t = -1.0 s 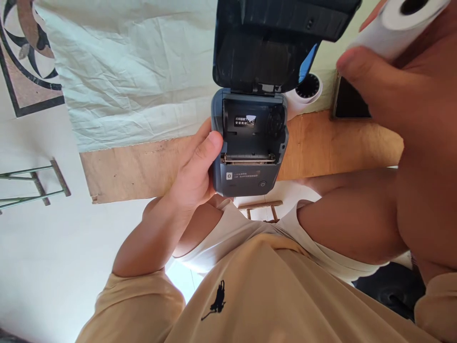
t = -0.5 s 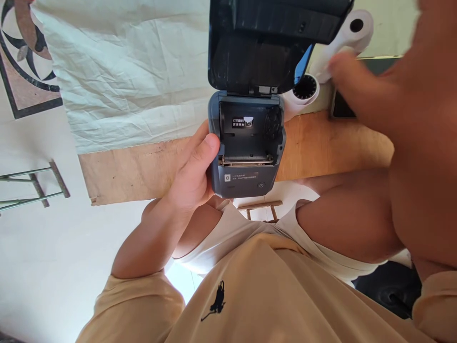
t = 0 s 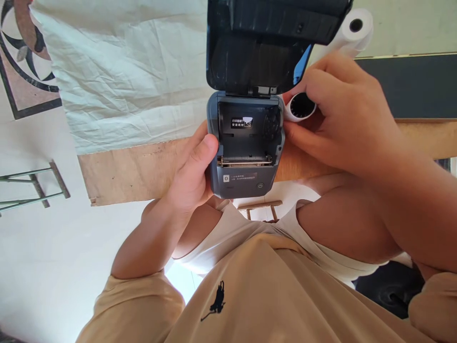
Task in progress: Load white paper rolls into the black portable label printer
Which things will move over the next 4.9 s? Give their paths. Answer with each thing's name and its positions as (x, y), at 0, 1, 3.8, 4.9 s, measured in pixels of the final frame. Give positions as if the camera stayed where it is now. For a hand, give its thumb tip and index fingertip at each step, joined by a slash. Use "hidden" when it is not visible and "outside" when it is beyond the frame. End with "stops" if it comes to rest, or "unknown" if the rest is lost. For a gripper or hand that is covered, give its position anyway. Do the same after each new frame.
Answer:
black portable label printer: (247, 124) (247, 124) (248, 144) (241, 140)
white paper roll with wide black core: (299, 108) (302, 105) (249, 179) (240, 168)
left hand: (199, 114)/(239, 119) (198, 115)/(241, 119) (246, 136)/(241, 92) (185, 118)/(237, 129)
right hand: (283, 117)/(277, 105) (293, 121)/(283, 94) (253, 160)/(246, 105) (253, 166)/(242, 94)

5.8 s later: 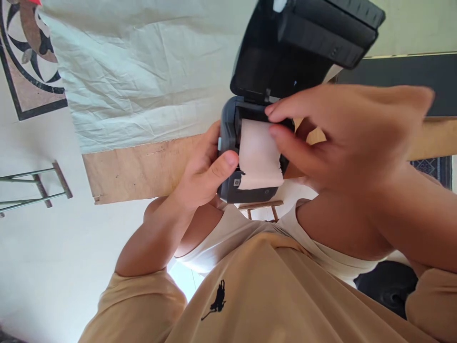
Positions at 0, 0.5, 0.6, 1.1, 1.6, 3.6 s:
black portable label printer: (258, 129) (260, 128) (261, 127) (250, 122) (249, 124) (252, 128)
white paper roll with narrow core: (333, 72) (333, 72) (333, 72) (333, 72) (333, 72) (267, 118)
white paper roll with wide black core: (259, 148) (259, 150) (260, 150) (378, 55) (297, 89) hidden
left hand: (228, 157)/(252, 126) (233, 158)/(255, 125) (220, 156)/(250, 121) (226, 131)/(241, 121) (222, 123)/(242, 119) (223, 146)/(247, 124)
right hand: (283, 128)/(271, 127) (265, 147)/(263, 131) (267, 147)/(262, 130) (305, 95)/(311, 73) (277, 112)/(287, 65) (272, 129)/(272, 115)

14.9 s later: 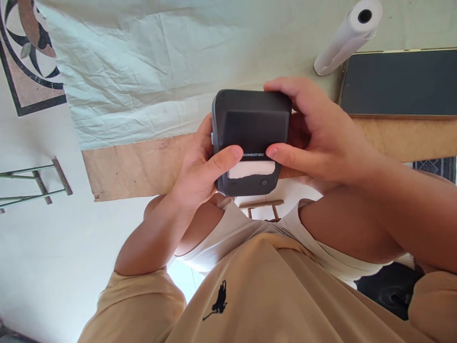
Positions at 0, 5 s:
black portable label printer: (251, 141) (254, 121)
white paper roll with narrow core: (348, 38) (274, 112)
left hand: (231, 146)/(240, 118) (220, 129)/(245, 116)
right hand: (264, 155)/(254, 96) (278, 107)/(265, 112)

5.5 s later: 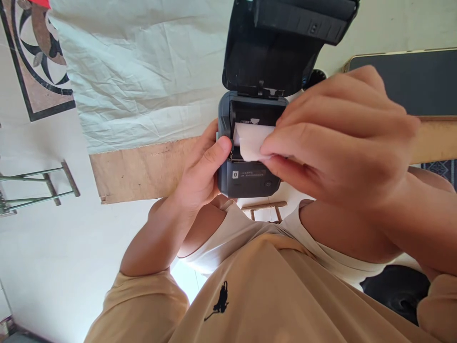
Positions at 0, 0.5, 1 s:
black portable label printer: (256, 122) (255, 123) (255, 141)
white paper roll with narrow core: (254, 139) (255, 147) (256, 174)
left hand: (215, 135)/(247, 127) (241, 181)/(232, 102) (253, 168)/(236, 109)

